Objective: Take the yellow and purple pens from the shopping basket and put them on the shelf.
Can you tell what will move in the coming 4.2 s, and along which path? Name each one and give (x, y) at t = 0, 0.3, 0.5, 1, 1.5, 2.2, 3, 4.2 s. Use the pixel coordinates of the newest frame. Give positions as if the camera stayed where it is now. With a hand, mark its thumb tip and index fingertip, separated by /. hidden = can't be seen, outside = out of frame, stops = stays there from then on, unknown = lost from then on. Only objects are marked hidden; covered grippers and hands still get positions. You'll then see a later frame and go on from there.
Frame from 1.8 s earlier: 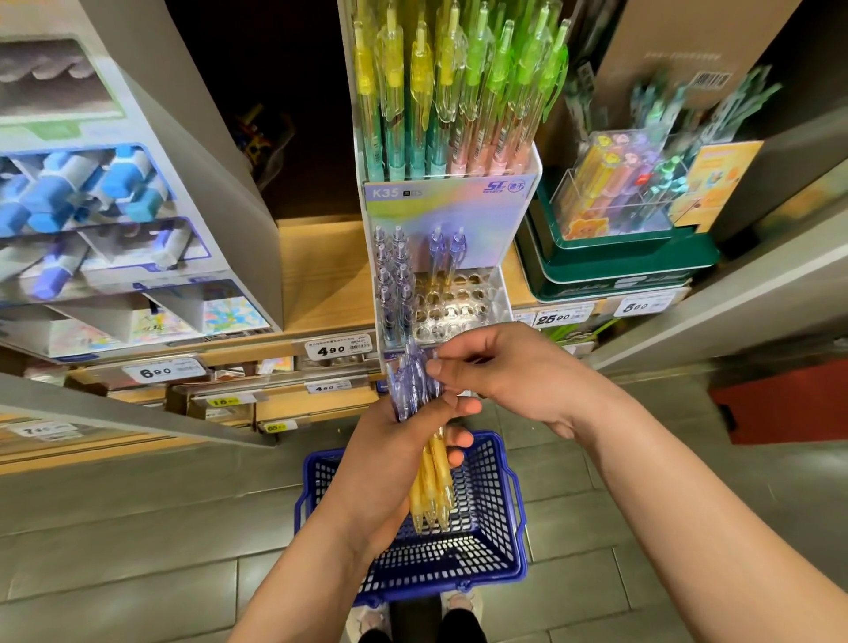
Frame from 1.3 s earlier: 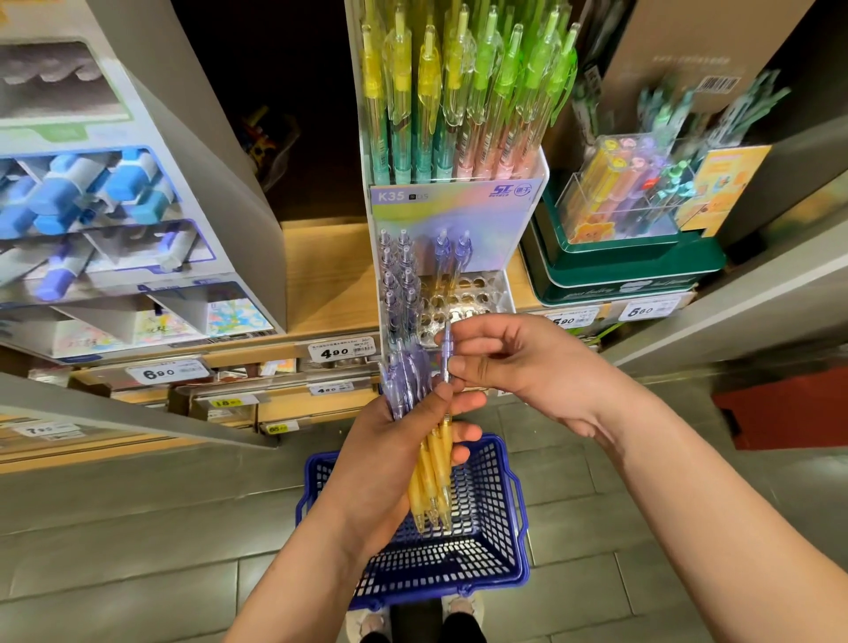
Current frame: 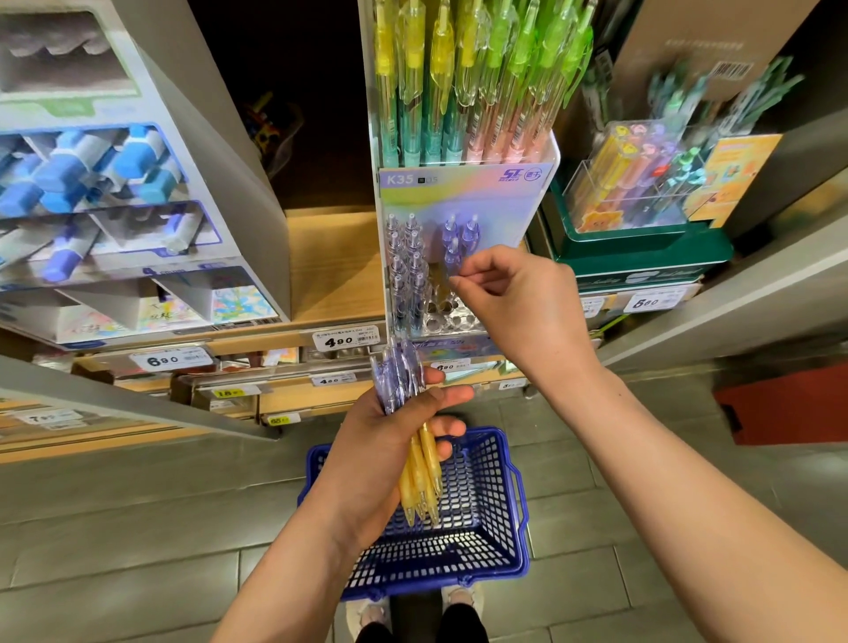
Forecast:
bunch of purple pens with yellow grips: (411, 432) (418, 435) (418, 436) (427, 445) (432, 444) (433, 436) stops
purple pen with yellow grip: hidden hidden (436, 392) (504, 245) (480, 238) (468, 264) (468, 264) hidden
purple pen with yellow grip: hidden hidden hidden hidden hidden hidden (483, 254) (452, 284)
left hand: (444, 391)/(443, 378) (452, 394)/(463, 384) (456, 391)/(464, 379) (462, 394)/(466, 393) (460, 389)/(457, 384) (447, 379)/(461, 379) (441, 379)/(456, 383) (464, 391)/(461, 377)
right hand: (448, 283)/(458, 283) (422, 362)/(421, 366) (441, 339)/(438, 345) (534, 214)/(531, 217) (500, 214)/(500, 210) (455, 313)/(465, 323) (502, 240)/(507, 223) (429, 357)/(447, 384)

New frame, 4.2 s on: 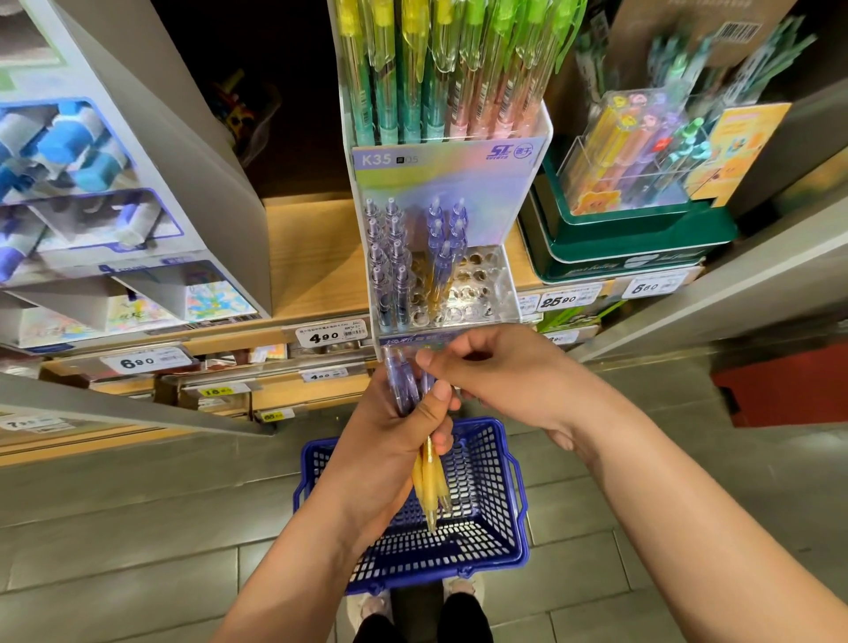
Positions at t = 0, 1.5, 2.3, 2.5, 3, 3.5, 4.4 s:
purple pen with yellow grip: hidden hidden (435, 430) (440, 366) (458, 267) (445, 297) (443, 296)
purple pen with yellow grip: hidden hidden hidden (412, 432) (406, 433) (423, 420) (496, 263)
left hand: (453, 389)/(451, 373) (431, 378)/(454, 369) (442, 387)/(459, 379) (421, 373)/(444, 356) (412, 368)/(436, 375) (417, 378)/(453, 366) (432, 377)/(443, 372)
right hand: (415, 353)/(436, 381) (465, 261)/(471, 248) (424, 360)/(434, 382) (447, 309)/(440, 323) (486, 250)/(482, 234) (455, 302)/(460, 301) (511, 247)/(524, 239)

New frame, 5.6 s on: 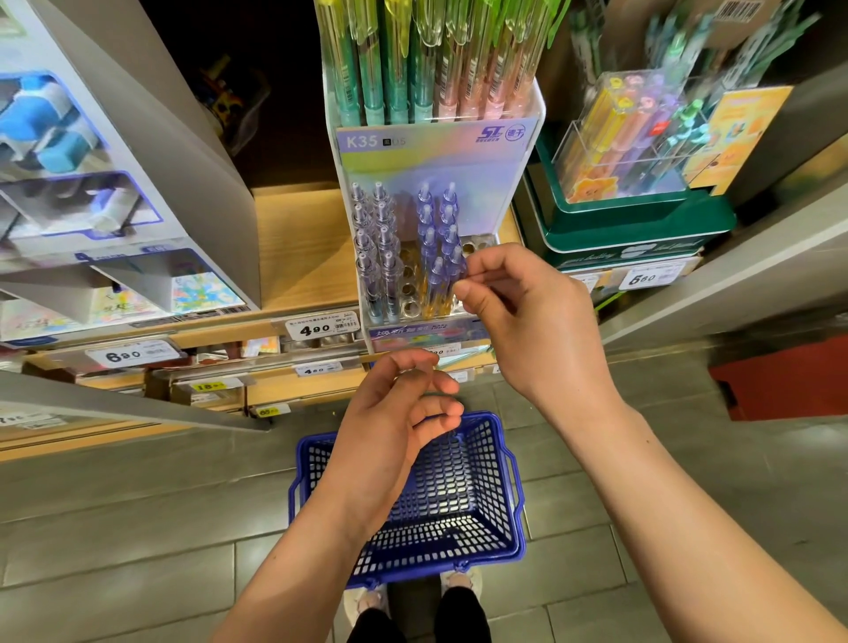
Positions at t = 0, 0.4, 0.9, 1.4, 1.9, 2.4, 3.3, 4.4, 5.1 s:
yellow pen with lavender grip: hidden hidden hidden hidden hidden hidden (339, 503) (319, 509) hidden
yellow pen with lavender grip: hidden hidden hidden hidden hidden hidden (357, 517) (342, 502) (319, 518)
left hand: (427, 372)/(439, 364) (410, 375)/(428, 379) (332, 466)/(348, 462) (326, 517)/(332, 515) (339, 480)/(351, 490) (336, 468)/(348, 478) (345, 487)/(349, 490) (323, 494)/(329, 492) (323, 498)/(324, 496)
right hand: (458, 287)/(463, 270) (465, 352)/(461, 343) (391, 456)/(387, 447) (366, 502)/(367, 496) (367, 485)/(366, 476) (348, 484)/(351, 475) (357, 473)/(358, 466) (339, 478)/(333, 469) (351, 488)/(352, 480)

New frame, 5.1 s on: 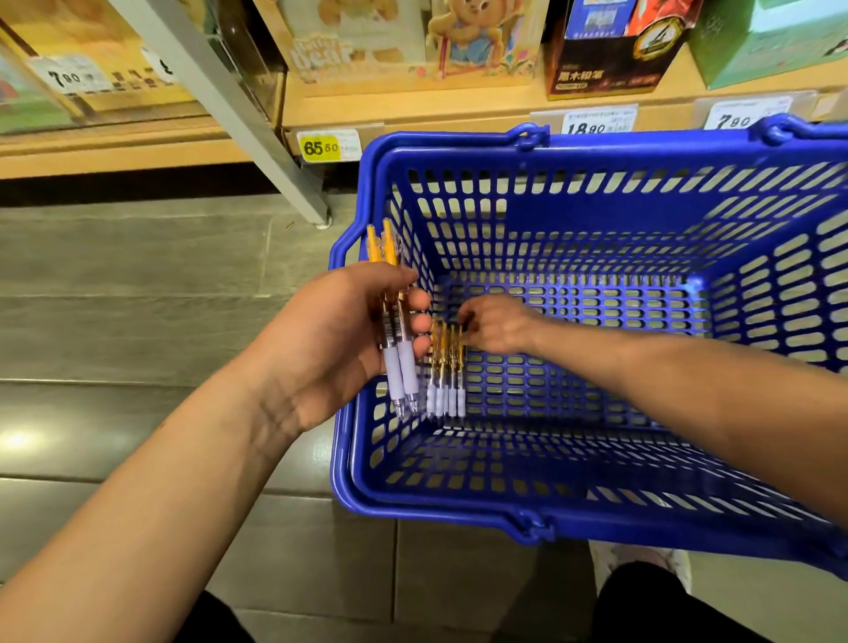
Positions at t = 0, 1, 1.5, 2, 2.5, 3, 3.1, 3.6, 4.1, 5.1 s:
bunch of yellow pens with lavender grips: (395, 322) (407, 325) (399, 322) (409, 315) (418, 327) (394, 329) (396, 329) (398, 330) (410, 331) (386, 331)
yellow pen with lavender grip: (461, 371) (420, 322) hidden hidden hidden hidden hidden hidden hidden hidden
yellow pen with lavender grip: (452, 373) (452, 373) (452, 373) (455, 303) (440, 319) hidden hidden hidden hidden hidden
yellow pen with lavender grip: hidden (455, 370) (455, 370) (455, 370) (455, 370) (455, 370) (455, 370) (456, 377) (471, 335) hidden
left hand: (416, 280)/(420, 277) (427, 274)/(441, 280) (434, 288)/(429, 290) (428, 271)/(440, 274) (448, 272)/(461, 276) (433, 294)/(408, 296) (441, 288)/(416, 294) (436, 282)/(433, 288) (433, 282)/(446, 289) (438, 288)/(420, 297)
right hand: (459, 340)/(460, 329) (412, 227)/(404, 240) (455, 340)/(465, 330) (467, 271)/(454, 277) (435, 242)/(416, 247) (461, 347)/(459, 332) (455, 347)/(454, 327) (445, 347)/(448, 336) (436, 259)/(431, 270) (450, 354)/(441, 338)

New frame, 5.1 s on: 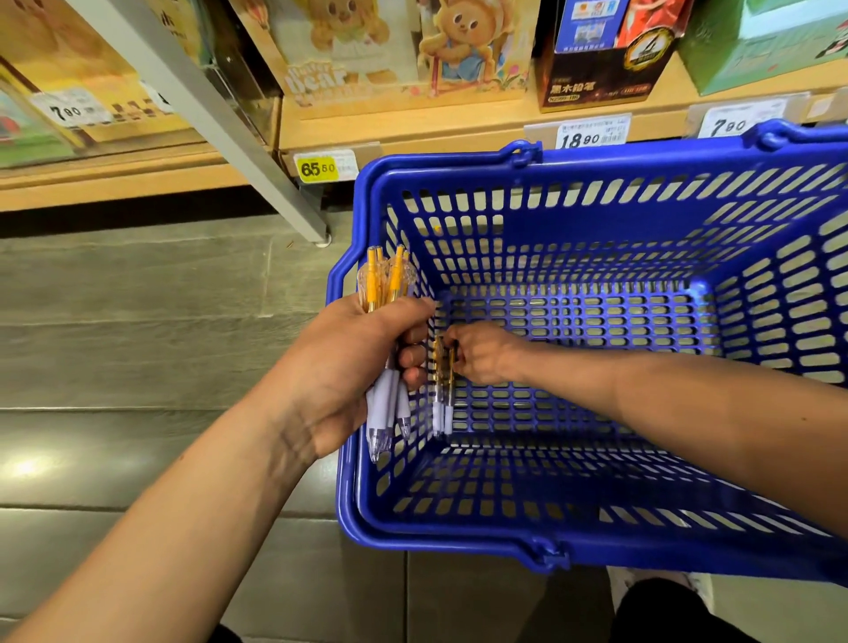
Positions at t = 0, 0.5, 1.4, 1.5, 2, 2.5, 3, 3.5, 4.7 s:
bunch of yellow pens with lavender grips: (386, 353) (392, 346) (415, 357) (420, 363) (416, 368) (380, 351) (404, 340) (435, 338) (421, 340)
yellow pen with lavender grip: (449, 388) (449, 388) (466, 354) (456, 368) (428, 345) (375, 319) hidden hidden hidden
yellow pen with lavender grip: hidden hidden hidden hidden hidden (436, 383) (456, 357) (472, 312) hidden
left hand: (437, 307)/(420, 318) (438, 306)/(427, 314) (444, 312)/(457, 320) (447, 311)/(458, 319) (464, 297)/(466, 309) (433, 284)/(421, 285) (448, 283)/(450, 298) (458, 279)/(484, 294) (464, 277)/(458, 298)
right hand: (454, 368)/(444, 352) (454, 355)/(451, 329) (454, 281)/(457, 294) (448, 283)/(451, 295) (437, 245)/(426, 286) (422, 362)/(436, 336) (450, 329)/(446, 323) (457, 262)/(456, 265) (458, 347)/(466, 352)

